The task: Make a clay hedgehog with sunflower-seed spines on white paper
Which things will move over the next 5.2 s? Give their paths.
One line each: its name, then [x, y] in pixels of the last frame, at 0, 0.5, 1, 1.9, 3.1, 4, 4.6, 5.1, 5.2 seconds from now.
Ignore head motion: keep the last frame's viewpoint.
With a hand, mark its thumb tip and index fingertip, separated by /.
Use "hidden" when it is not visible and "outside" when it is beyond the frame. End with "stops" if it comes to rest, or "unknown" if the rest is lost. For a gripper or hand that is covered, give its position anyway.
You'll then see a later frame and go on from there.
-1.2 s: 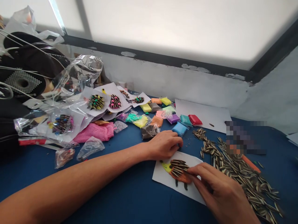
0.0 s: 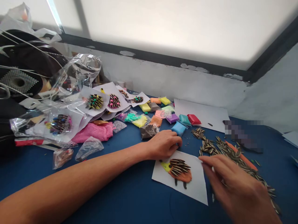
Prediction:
white paper with orange clay hedgehog: [179, 173] [179, 173] [179, 173] [179, 173] [179, 173] [179, 173] [176, 165] stops
striped sunflower seed: hidden hidden [205, 152] [185, 172] hidden hidden hidden hidden hidden
left hand: [176, 145]/[179, 148] [176, 145]/[179, 148] [177, 145]/[179, 148] [176, 145]/[179, 147] [176, 145]/[179, 147] [174, 151]/[173, 152] [174, 143]/[174, 145] [176, 145]/[177, 148] [176, 145]/[177, 148]
right hand: [203, 167]/[196, 160] [207, 153]/[205, 155] [205, 154]/[205, 156] [192, 175]/[185, 176] [201, 167]/[197, 169] [203, 148]/[199, 147] [210, 149]/[205, 147] [208, 149]/[205, 149] [205, 148]/[202, 149]

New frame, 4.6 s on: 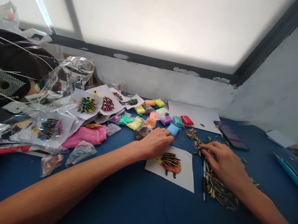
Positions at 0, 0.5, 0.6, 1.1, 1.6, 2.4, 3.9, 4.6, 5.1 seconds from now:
striped sunflower seed: hidden hidden hidden [197, 148] [179, 171] [172, 168] hidden hidden hidden
right hand: [202, 148]/[197, 147] [200, 148]/[197, 148] [197, 148]/[195, 149] [199, 148]/[199, 152] [186, 173]/[182, 176] [178, 167]/[175, 171] [199, 150]/[197, 151] [197, 158]/[196, 158] [209, 153]/[202, 149]

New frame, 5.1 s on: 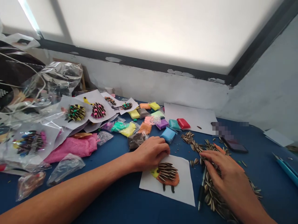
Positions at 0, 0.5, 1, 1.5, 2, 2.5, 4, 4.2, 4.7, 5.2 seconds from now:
striped sunflower seed: hidden hidden hidden hidden hidden [199, 150] [177, 171] [176, 171] [178, 172] [173, 169]
right hand: [206, 160]/[199, 155] [197, 162]/[192, 160] [199, 152]/[191, 148] [192, 152]/[189, 153] [194, 148]/[191, 148] [198, 152]/[198, 156] [184, 171]/[178, 176] [183, 171]/[179, 178] [184, 170]/[179, 172] [187, 173]/[174, 171]

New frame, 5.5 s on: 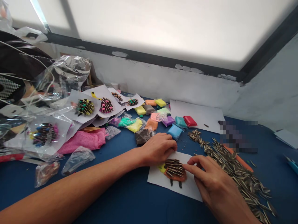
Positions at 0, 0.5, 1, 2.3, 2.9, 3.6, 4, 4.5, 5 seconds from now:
right hand: [196, 169]/[183, 168] [218, 155]/[211, 154] [208, 157]/[202, 154] [212, 149]/[205, 149] [203, 151]/[202, 154] [204, 152]/[200, 154] [209, 153]/[203, 152] [198, 147]/[193, 147] [206, 156]/[202, 159]

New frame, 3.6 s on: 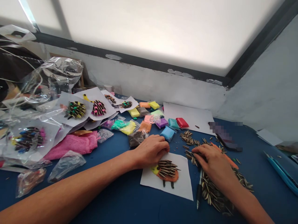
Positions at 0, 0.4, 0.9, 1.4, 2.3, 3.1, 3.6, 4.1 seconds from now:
striped sunflower seed: hidden hidden hidden hidden [187, 174] [178, 170] [176, 170] [176, 170]
right hand: [194, 152]/[191, 153] [199, 152]/[194, 152] [189, 147]/[184, 148] [195, 156]/[192, 159] [193, 172]/[188, 176] [185, 172]/[179, 173] [183, 170]/[178, 173] [182, 170]/[177, 174]

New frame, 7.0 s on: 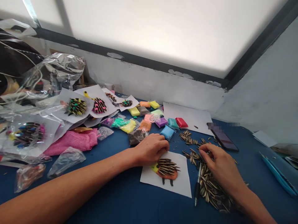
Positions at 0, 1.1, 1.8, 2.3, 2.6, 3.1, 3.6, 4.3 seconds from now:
striped sunflower seed: hidden hidden [188, 166] [191, 165] [184, 175] [178, 173] [176, 171] [174, 171]
right hand: [200, 150]/[198, 152] [200, 148]/[197, 149] [190, 166]/[185, 166] [192, 164]/[189, 160] [187, 174]/[183, 176] [183, 174]/[178, 175] [181, 171]/[177, 174] [179, 171]/[175, 173]

